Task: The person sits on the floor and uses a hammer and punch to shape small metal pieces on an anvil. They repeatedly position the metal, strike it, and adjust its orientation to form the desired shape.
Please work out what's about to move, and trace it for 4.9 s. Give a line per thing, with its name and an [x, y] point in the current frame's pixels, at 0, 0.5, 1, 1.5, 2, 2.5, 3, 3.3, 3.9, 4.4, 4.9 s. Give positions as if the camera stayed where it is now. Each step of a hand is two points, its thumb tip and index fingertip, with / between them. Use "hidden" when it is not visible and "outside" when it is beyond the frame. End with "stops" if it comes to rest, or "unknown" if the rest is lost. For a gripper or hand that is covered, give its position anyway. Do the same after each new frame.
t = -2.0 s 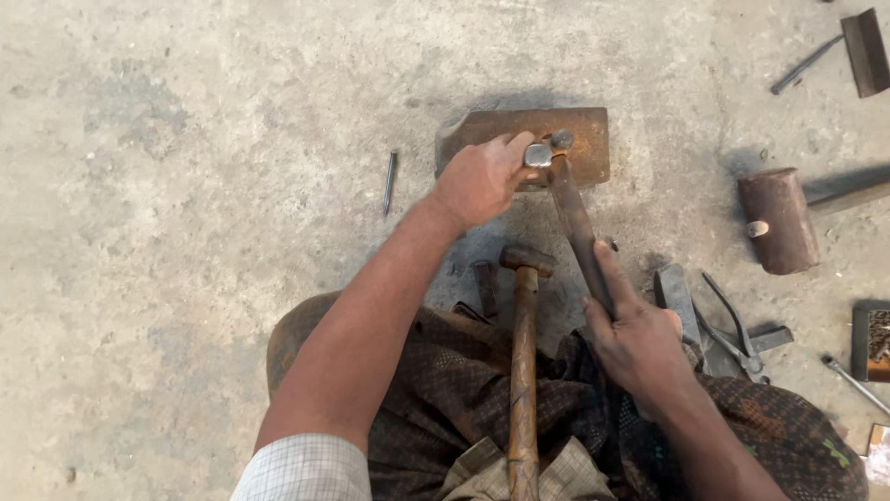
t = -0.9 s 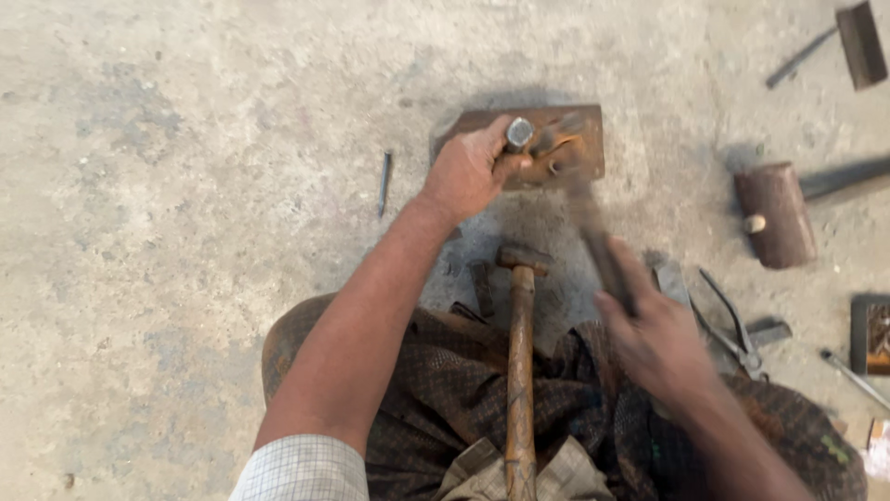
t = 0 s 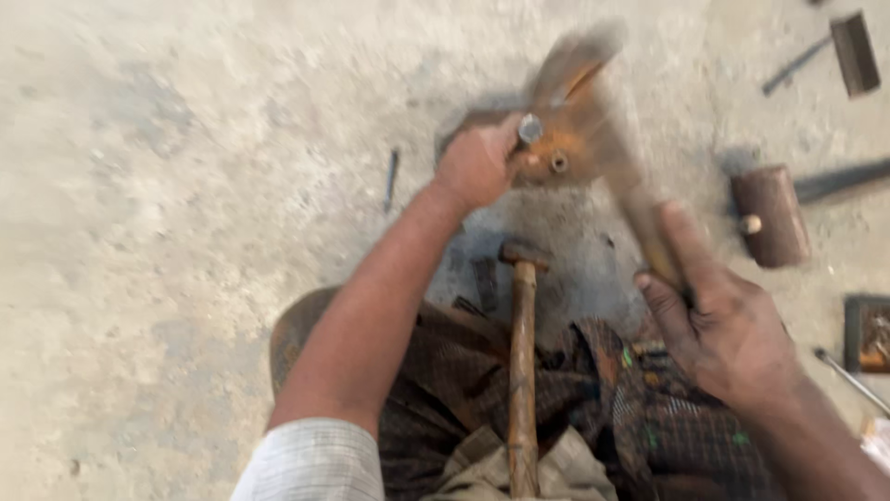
ball-peen hammer with dark wooden handle: [640, 209] [596, 222] [564, 231] [571, 225] [569, 226] [608, 174] [606, 127] [539, 211] [558, 171] [651, 103] [692, 130]
thick steel punch: [527, 132] [479, 117] [445, 122] [454, 205] [461, 277] stops
metal strip with punched hole: hidden [492, 150] [470, 167] [451, 182] [442, 172] [458, 153] [458, 158] [454, 154] stops
left hand: [528, 155]/[523, 111] [494, 134]/[479, 113] [464, 138]/[453, 150] [460, 219]/[428, 231] [448, 192]/[445, 197] [442, 154]/[432, 170] [441, 171]/[432, 187] [436, 165]/[426, 180] [439, 163]/[428, 175] [446, 170]/[438, 180] [442, 164]/[429, 182]
right hand: [622, 278]/[657, 190] [604, 283]/[628, 229] [567, 289]/[589, 240] [568, 283]/[596, 235] [568, 290]/[594, 242] [595, 250]/[610, 241] [595, 215]/[612, 208] [556, 253]/[574, 253] [563, 238]/[583, 236] [622, 212]/[636, 199] [620, 219]/[630, 218]

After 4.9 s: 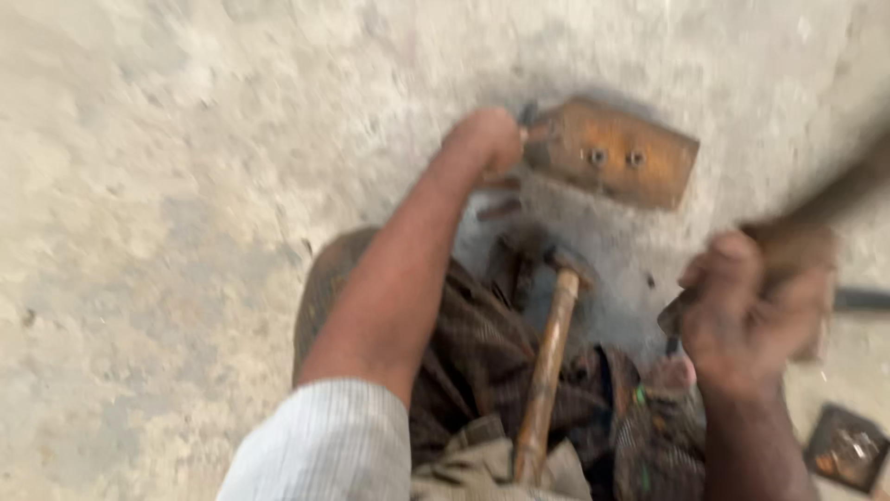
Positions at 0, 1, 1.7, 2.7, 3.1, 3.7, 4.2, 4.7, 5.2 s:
ball-peen hammer with dark wooden handle: [834, 195] [636, 227] [616, 222] [741, 248] [680, 230] [689, 262] [691, 273] stops
metal strip with punched hole: [538, 132] [542, 128] [536, 132] [630, 136] [625, 142] [613, 137] [606, 129] [564, 139] [630, 184]
left hand: [521, 141]/[497, 155] [525, 126]/[523, 127] [517, 139]/[513, 136] [607, 138]/[606, 133] [600, 135]/[593, 137] [589, 149]/[598, 129] [585, 137]/[580, 126] [551, 166]/[539, 158] [611, 177]/[606, 172]
right hand: [716, 257]/[719, 260] [609, 284]/[622, 298] [597, 266]/[632, 213] [720, 304]/[767, 272] [682, 283]/[710, 249] [714, 323]/[730, 300] [827, 479]/[825, 478] [808, 458]/[814, 463] [809, 361]/[822, 356]

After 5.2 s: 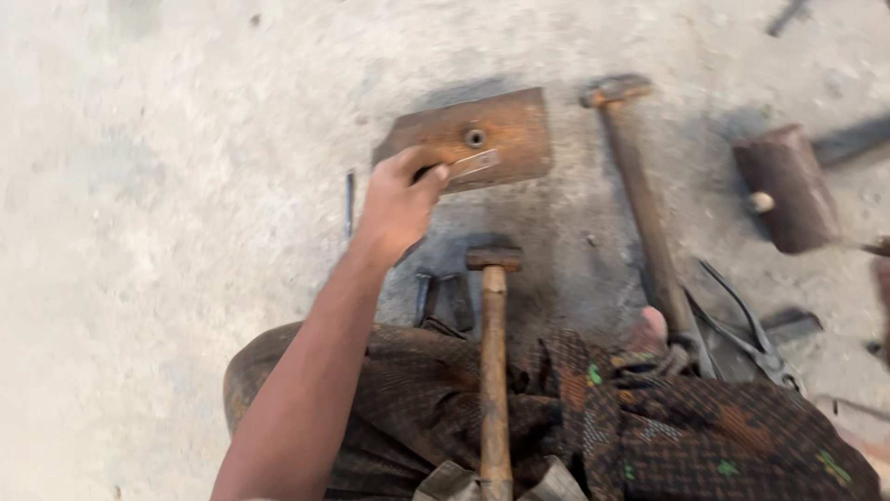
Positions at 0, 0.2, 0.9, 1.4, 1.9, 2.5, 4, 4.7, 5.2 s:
ball-peen hammer with dark wooden handle: [642, 209] [642, 209] [642, 209] [642, 209] [642, 209] [642, 209] [631, 175] [593, 187] [628, 164]
metal strip with punched hole: [471, 164] [452, 138] [456, 133] [482, 145] [490, 145] [485, 144] [491, 143] [495, 140] hidden
small steel nut: [474, 138] [474, 138] [474, 138] [499, 148] hidden hidden hidden hidden hidden
small nail: [859, 246] [665, 189] hidden hidden [498, 140] [491, 140] hidden hidden hidden
left hand: [441, 170]/[444, 165] [427, 137]/[434, 130] [442, 140]/[442, 128] [464, 152]/[463, 139] [474, 154]/[471, 141] [472, 150]/[470, 138] [503, 152]/[496, 151] stops
right hand: [792, 254]/[811, 240] [669, 199]/[681, 182] [484, 121]/[478, 108] [505, 161]/[512, 130] [511, 139]/[505, 135] [504, 140]/[496, 129] [616, 205]/[651, 152] [620, 248]/[622, 181] [611, 230]/[624, 167]

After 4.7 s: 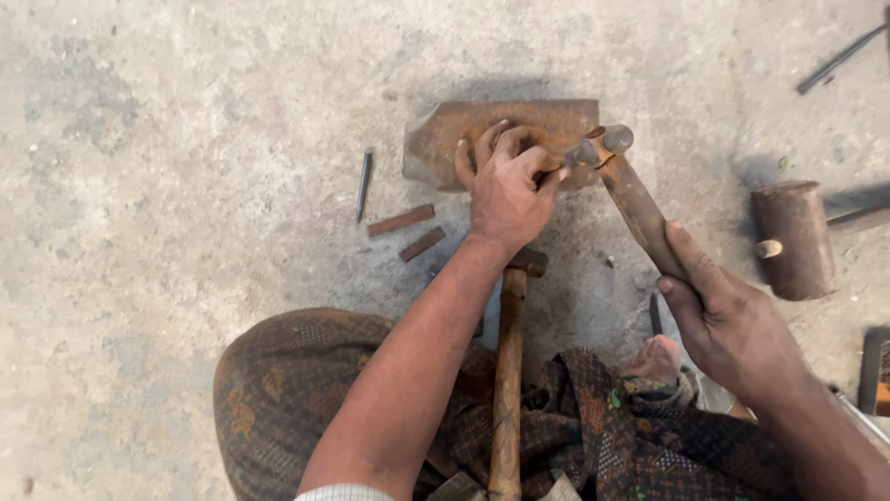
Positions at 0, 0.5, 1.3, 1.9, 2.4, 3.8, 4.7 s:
ball-peen hammer with dark wooden handle: [651, 230] [708, 222] [668, 237] [662, 243] [675, 254] [617, 228] [504, 108]
metal strip with punched hole: [553, 163] hidden hidden hidden hidden [430, 103] [446, 92]
left hand: [561, 176]/[554, 175] [558, 178]/[552, 180] [560, 177]/[546, 171] [559, 177]/[544, 171] [559, 181]/[544, 179] [422, 108]/[421, 106] [433, 100]/[432, 94]
right hand: [671, 294]/[685, 231] [684, 283]/[703, 223] [670, 284]/[692, 213] [665, 284]/[690, 215] [667, 290]/[694, 224] [619, 282]/[641, 228] [511, 161]/[528, 84]

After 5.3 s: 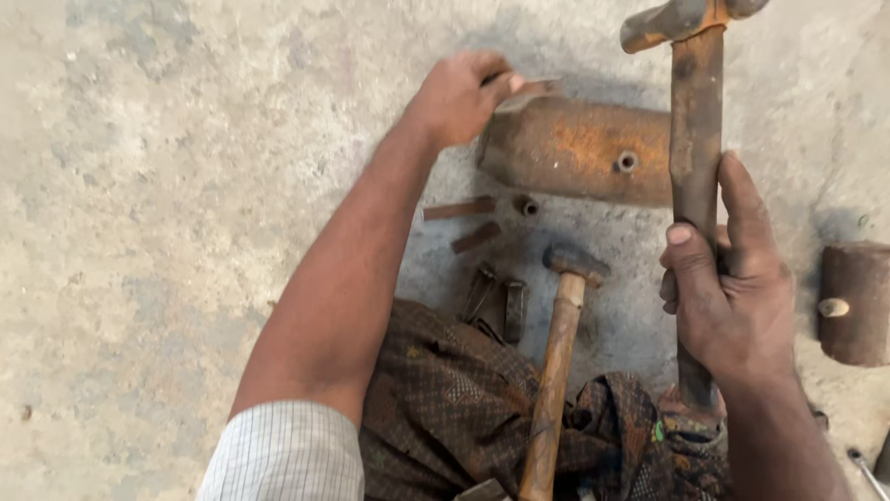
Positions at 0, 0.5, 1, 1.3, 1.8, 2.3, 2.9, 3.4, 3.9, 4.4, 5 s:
ball-peen hammer with dark wooden handle: [695, 181] [819, 287] [783, 258] [771, 265] [785, 267] [734, 286] [727, 295] stops
metal strip with punched hole: [535, 88] [681, 144] [669, 149] [662, 150] [678, 152] [686, 150] [722, 263] [715, 280] [701, 307] [697, 302] [222, 278]
left hand: [519, 71]/[509, 74] [677, 139]/[647, 132] [667, 152]/[624, 122] [662, 134]/[634, 102] [675, 148]/[666, 137] [698, 163]/[687, 158] [782, 275]/[762, 279] [742, 325]/[723, 308] [759, 372]/[770, 339] [740, 358]/[742, 334] [228, 295]/[216, 293]
right hand: [688, 238]/[738, 167] [795, 329]/[863, 281] [772, 302]/[824, 257] [767, 293]/[825, 236] [763, 298]/[816, 253] [756, 288]/[783, 255] [806, 302]/[796, 274] [802, 310]/[777, 293] [773, 357]/[738, 340] [752, 350]/[729, 329] [724, 299]/[735, 281]

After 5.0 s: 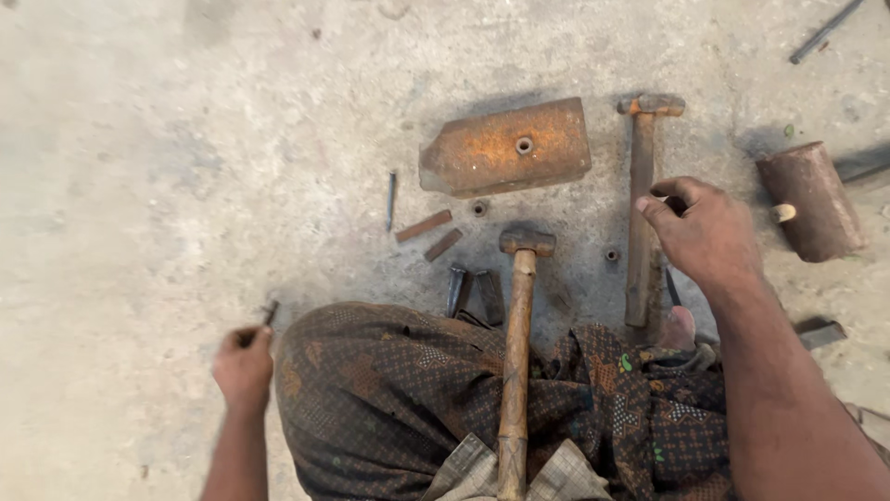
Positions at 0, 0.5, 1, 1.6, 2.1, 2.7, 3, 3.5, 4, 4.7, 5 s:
metal strip with punched hole: [266, 319] hidden hidden [806, 288] stops
long rusty metal strip: [424, 225] [424, 225] [424, 225] [424, 225] [424, 225] [440, 209] [448, 198] [476, 170] [480, 169] [504, 159] [515, 155]
thin pointed steel punch: [391, 200] [391, 200] [391, 200] [391, 200] [391, 200] [391, 200] [391, 200] [395, 194] [399, 187] [352, 102] [385, 105]
left hand: [267, 325]/[261, 328] [291, 351]/[290, 348] [519, 218]/[508, 209] [797, 231]/[780, 196] [407, 230]/[397, 228] [431, 220]/[431, 221] [443, 200]/[445, 206] [468, 152]/[454, 137] [405, 204]/[383, 208] [366, 120]/[367, 119] [393, 109]/[392, 104]
right hand: [639, 207]/[654, 193] [651, 202]/[667, 191] [513, 369]/[522, 362] [520, 395]/[526, 376] [541, 311]/[555, 284] [604, 246]/[628, 245] [641, 216]/[670, 214] [632, 227]/[669, 221] [610, 232]/[635, 223] [480, 166]/[488, 160] [516, 151]/[526, 140]

